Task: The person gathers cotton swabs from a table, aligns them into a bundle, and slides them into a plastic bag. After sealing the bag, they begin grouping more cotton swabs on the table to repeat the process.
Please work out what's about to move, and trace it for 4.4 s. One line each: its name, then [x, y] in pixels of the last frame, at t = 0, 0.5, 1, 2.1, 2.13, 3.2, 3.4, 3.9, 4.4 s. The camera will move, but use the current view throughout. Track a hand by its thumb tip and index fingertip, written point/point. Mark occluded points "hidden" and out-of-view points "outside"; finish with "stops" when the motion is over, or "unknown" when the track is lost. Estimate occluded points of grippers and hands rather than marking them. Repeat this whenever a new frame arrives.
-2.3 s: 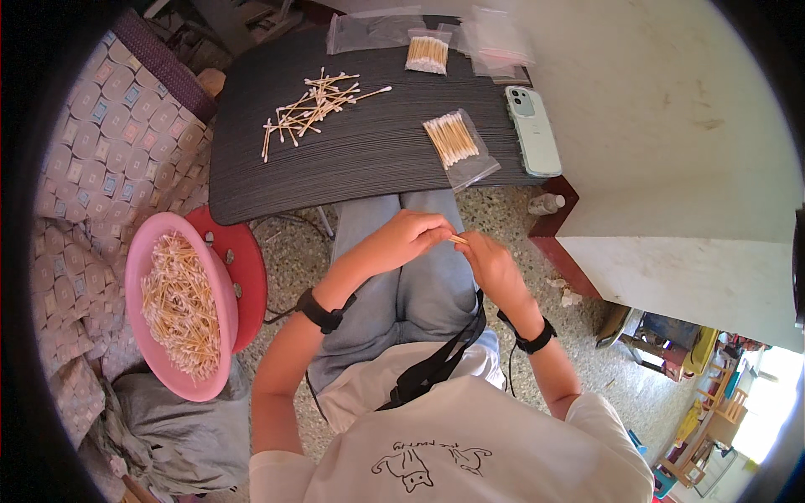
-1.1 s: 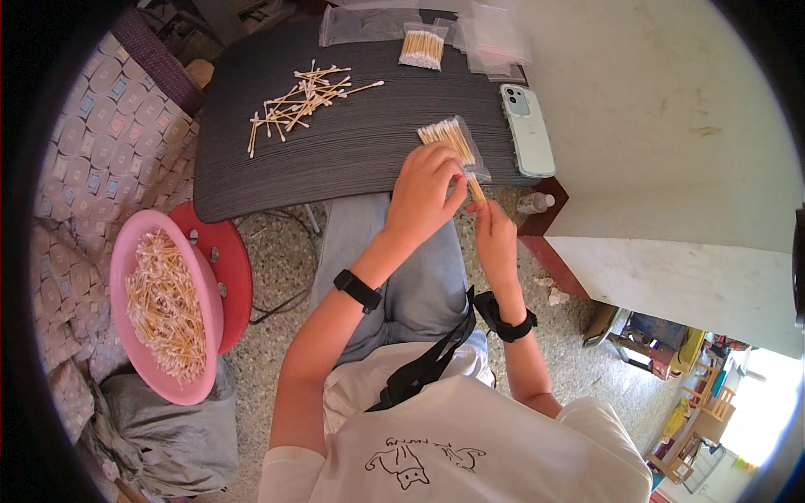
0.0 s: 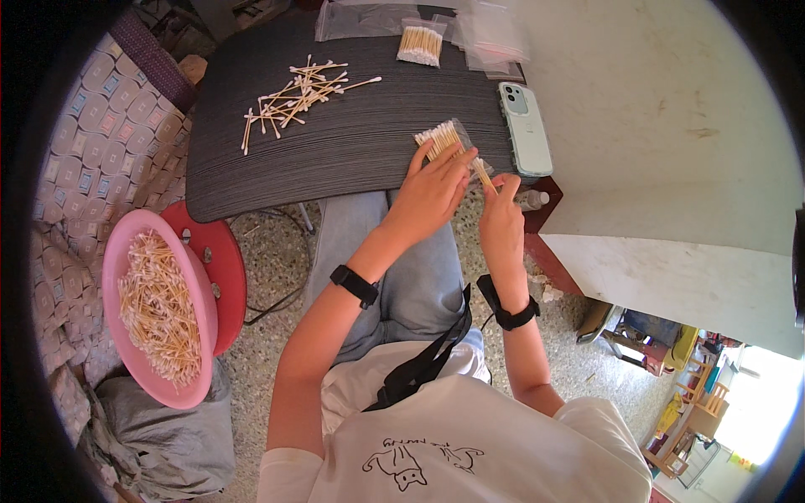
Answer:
bundle of cotton swabs: [485, 179] [483, 174] [479, 165] [475, 160] [475, 159] [467, 145] hidden hidden hidden
left hand: [464, 178]/[473, 154] [464, 175]/[463, 168] [469, 182]/[466, 177] [468, 178]/[478, 157] [468, 178]/[479, 156] [466, 173]/[458, 174] [469, 176]/[464, 172] [473, 190]/[486, 161] [462, 180]/[479, 165]
right hand: [488, 189]/[497, 182] [485, 184]/[494, 178] [482, 181]/[493, 179] [482, 182]/[490, 180] [482, 181]/[490, 179] [477, 168]/[485, 166] [481, 173]/[488, 170] [487, 192]/[492, 189] [481, 200]/[486, 201]

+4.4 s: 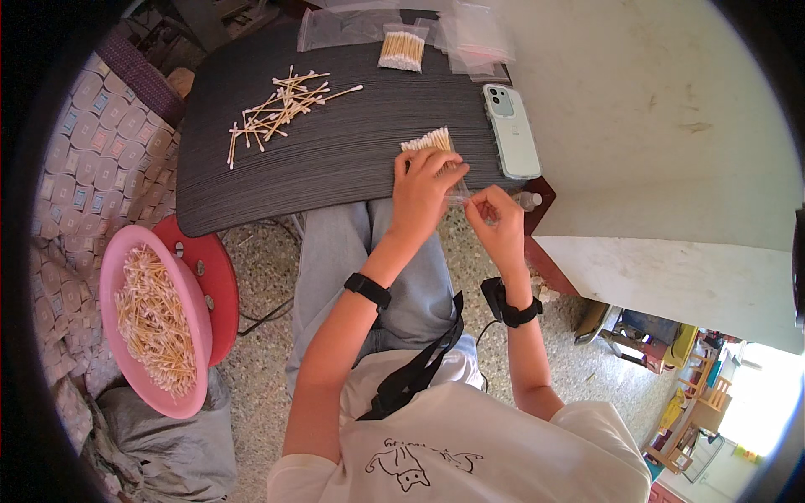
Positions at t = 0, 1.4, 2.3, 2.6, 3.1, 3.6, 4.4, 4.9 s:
clear plastic bag of cotton swabs: [435, 157] [439, 158] [430, 153] [427, 154] [424, 152] [426, 152] [414, 150] [415, 152]
left hand: [448, 186]/[464, 170] [442, 188]/[443, 140] [412, 190]/[416, 144] [413, 189]/[403, 142] [414, 189]/[407, 146] [419, 191]/[426, 146] [426, 186]/[440, 142] [437, 172]/[434, 141]
right hand: [468, 205]/[473, 206] [464, 188]/[477, 160] [431, 177]/[447, 128] [423, 182]/[442, 128] [426, 174]/[438, 124] [442, 179]/[452, 145] [449, 166]/[444, 154] [453, 170]/[447, 156]

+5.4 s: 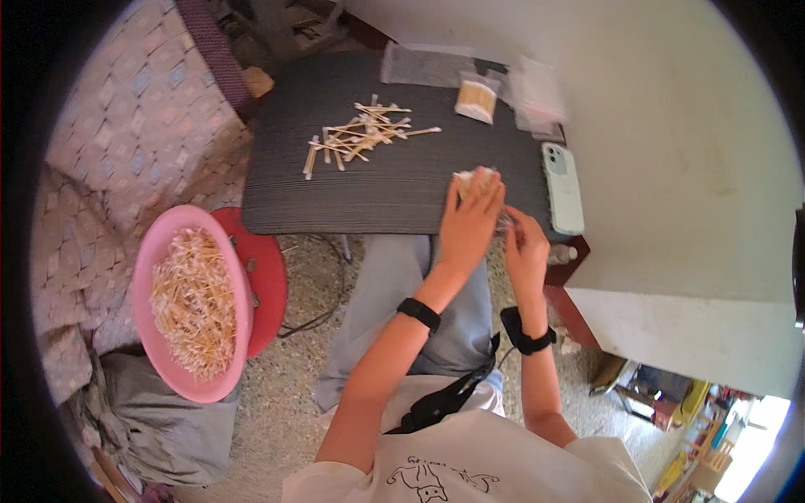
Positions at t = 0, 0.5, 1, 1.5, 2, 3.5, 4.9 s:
clear plastic bag of cotton swabs: [482, 192] [499, 194] [510, 196] stops
left hand: [488, 211]/[494, 182] [476, 212]/[467, 168] [379, 159]/[368, 131] [403, 200]/[414, 170] [400, 189]/[403, 167] [382, 177]/[375, 176] [395, 186]/[406, 176]
right hand: [511, 229]/[508, 212] [525, 211]/[524, 201] [543, 226]/[556, 200] [466, 217]/[469, 182] [412, 179]/[412, 164] [435, 168]/[438, 169] [432, 168]/[434, 166]

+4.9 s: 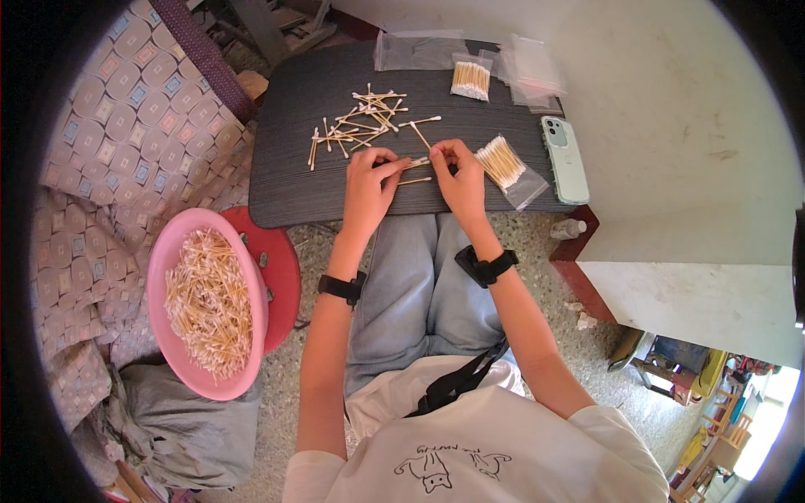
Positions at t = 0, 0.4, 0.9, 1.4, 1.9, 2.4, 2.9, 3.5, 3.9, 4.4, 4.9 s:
left hand: [397, 171]/[406, 160] [384, 172]/[395, 166] [384, 168]/[394, 157] [370, 152]/[381, 143] [374, 159]/[378, 149] [360, 154]/[356, 149] [376, 170]/[375, 164] [376, 167]/[373, 163] [375, 168]/[372, 162] [383, 171]/[389, 158] [380, 171]/[387, 161]
right hand: [432, 150]/[434, 149] [431, 152]/[432, 149] [422, 164]/[416, 160] [427, 146]/[425, 120] [417, 164]/[406, 155] [432, 153]/[421, 148] [405, 149]/[411, 141] [428, 125]/[430, 126] [448, 127]/[449, 124] [419, 143]/[421, 132] [444, 125]/[449, 127]

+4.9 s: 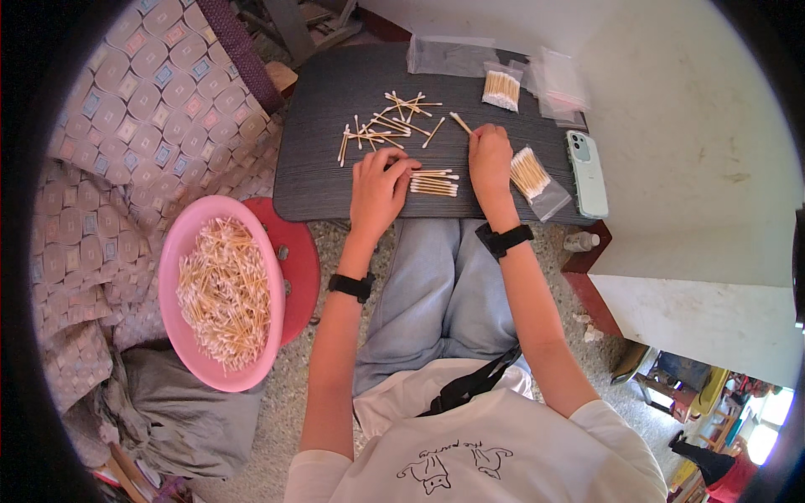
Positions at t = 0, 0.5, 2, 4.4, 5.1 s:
left hand: [409, 172]/[416, 163] [398, 167]/[402, 143] [411, 165]/[403, 161] [396, 150]/[405, 133] [429, 193]/[430, 169]
right hand: [472, 131]/[477, 134] [448, 164]/[448, 160] [439, 166]/[436, 161] [445, 155]/[432, 147] [443, 191]/[442, 167]

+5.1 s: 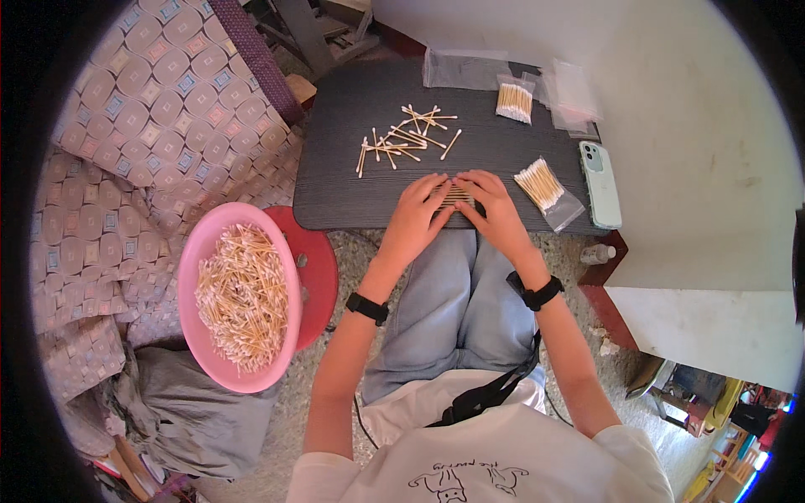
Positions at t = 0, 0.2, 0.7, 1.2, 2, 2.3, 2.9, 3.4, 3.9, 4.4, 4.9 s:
bundle of cotton swabs: [457, 197] [449, 195] [452, 193] [452, 193] [452, 198] [464, 211] [487, 258] [524, 257] [581, 237] [573, 232] [563, 236]
left hand: [448, 205]/[449, 180] [453, 208]/[455, 186] [445, 205]/[454, 184] [439, 201]/[443, 188] [441, 201]/[438, 196] [458, 220]/[447, 213] [481, 261]/[468, 257] [520, 257]/[513, 260] [560, 227]/[557, 215] [550, 225]/[545, 225] [557, 226]/[554, 218]
right hand: [461, 202]/[459, 179] [461, 209]/[458, 185] [464, 208]/[457, 189] [467, 203]/[456, 187] [467, 207]/[460, 191] [483, 224]/[470, 205] [495, 272]/[494, 254] [529, 271]/[531, 262] [586, 247]/[582, 247] [576, 244]/[574, 243] [566, 246]/[564, 248]

